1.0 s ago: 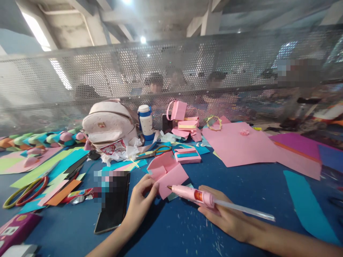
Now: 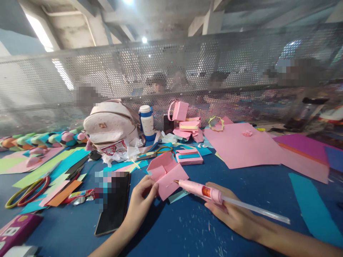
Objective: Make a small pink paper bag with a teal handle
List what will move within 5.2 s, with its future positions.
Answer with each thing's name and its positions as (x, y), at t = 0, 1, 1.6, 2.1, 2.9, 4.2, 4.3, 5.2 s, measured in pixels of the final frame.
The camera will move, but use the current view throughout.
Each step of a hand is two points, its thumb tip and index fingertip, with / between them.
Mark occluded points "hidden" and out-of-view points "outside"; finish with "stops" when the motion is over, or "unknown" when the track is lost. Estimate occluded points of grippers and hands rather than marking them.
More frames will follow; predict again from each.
pink hot glue gun: (203, 191) (206, 183) (199, 196) (196, 202) (200, 197) (201, 193) (202, 192) (209, 183)
right hand: (207, 201)/(206, 201) (209, 192)/(206, 191) (203, 204)/(209, 209) (200, 210)/(207, 214) (204, 207)/(209, 210) (207, 205)/(204, 203) (208, 203)/(205, 200) (211, 190)/(217, 194)

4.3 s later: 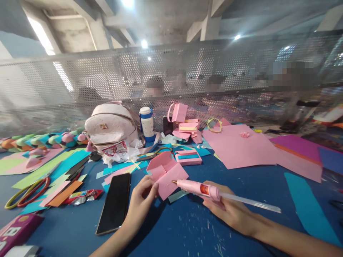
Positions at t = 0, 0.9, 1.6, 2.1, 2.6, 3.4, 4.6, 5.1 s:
pink hot glue gun: (201, 190) (208, 181) (213, 170) (241, 181) (262, 210) stops
light blue paper strip: (178, 196) (178, 196) (178, 196) (178, 196) (178, 196) (177, 224) (171, 206) (172, 203)
left hand: (159, 183)/(157, 197) (157, 181)/(155, 196) (155, 180)/(154, 195) (154, 184)/(153, 197) (155, 189)/(155, 198) (154, 186)/(156, 193) (160, 193)/(159, 200) (157, 190)/(157, 198)
right hand: (206, 201)/(204, 199) (210, 188)/(216, 192) (214, 181)/(207, 177) (243, 189)/(238, 187) (258, 226)/(255, 227) (186, 192)/(184, 193) (179, 184)/(184, 182) (183, 179)/(187, 177)

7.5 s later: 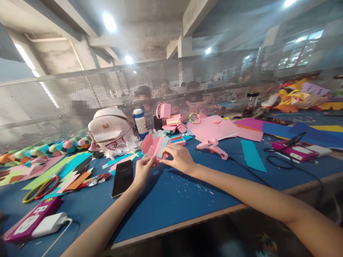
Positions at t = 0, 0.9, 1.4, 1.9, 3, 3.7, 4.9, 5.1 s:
pink paper bag with teal handle: (155, 147) (154, 146) (154, 147) (154, 147) (160, 148) (163, 153) stops
light blue paper strip: (163, 147) (162, 146) (163, 146) (163, 147) (164, 155) (164, 161) hidden hidden
left hand: (156, 156)/(158, 161) (157, 156)/(159, 159) (157, 156)/(159, 159) (157, 156)/(159, 159) (153, 155)/(156, 158) (156, 159)/(159, 160) (161, 164)/(161, 164) (160, 164)/(160, 162)
right hand: (161, 161)/(164, 156) (162, 157)/(163, 155) (162, 156)/(165, 159) (162, 157)/(163, 160) (171, 151)/(172, 142) (171, 161)/(169, 155) (166, 162)/(165, 161) (169, 161)/(166, 159)

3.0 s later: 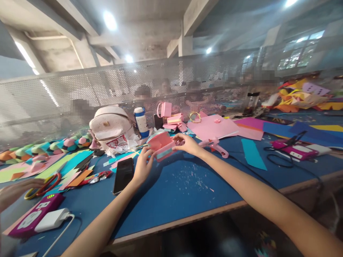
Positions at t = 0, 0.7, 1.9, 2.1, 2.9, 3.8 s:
pink paper bag with teal handle: (162, 146) (164, 151) (161, 151) (161, 152) (163, 155) (166, 151)
light blue paper strip: (165, 153) (165, 159) hidden hidden (166, 162) (168, 157)
left hand: (155, 153)/(158, 156) (157, 157)/(160, 158) (162, 162)/(162, 162) (161, 162)/(161, 160) (159, 162)/(158, 162) (157, 158)/(157, 152)
right hand: (172, 149)/(173, 141) (172, 159)/(170, 153) (167, 160)/(166, 159) (170, 159)/(168, 157) (174, 157)/(169, 154) (174, 149)/(173, 150)

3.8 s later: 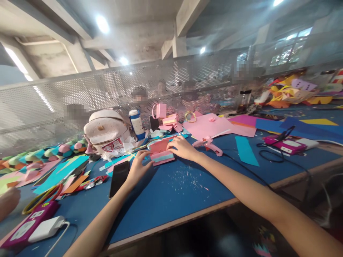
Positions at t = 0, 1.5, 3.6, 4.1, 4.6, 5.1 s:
left hand: (152, 160)/(152, 154) (161, 168)/(168, 159) unknown
right hand: (169, 150)/(168, 151) (168, 158)/(167, 154) unknown

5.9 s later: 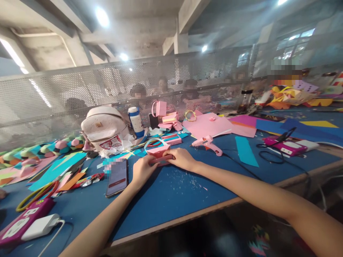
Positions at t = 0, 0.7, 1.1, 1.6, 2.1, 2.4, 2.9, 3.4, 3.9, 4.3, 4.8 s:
left hand: (157, 163)/(157, 160) (159, 163)/(157, 163) (156, 163)/(155, 163) (155, 163)/(154, 164) (153, 164)/(153, 162) (153, 164)/(154, 163) (160, 164)/(158, 162) (156, 163)/(156, 162) (153, 161)/(155, 160) (153, 162)/(155, 161) (152, 158)/(152, 153)
right hand: (168, 160)/(163, 157) (166, 161)/(165, 160) (168, 160)/(166, 159) (171, 159)/(167, 157) (171, 159)/(167, 156) (171, 159)/(167, 156) (165, 164)/(164, 161) (167, 160)/(166, 159) (169, 158)/(166, 156) (172, 158)/(166, 155) (205, 157)/(211, 165)

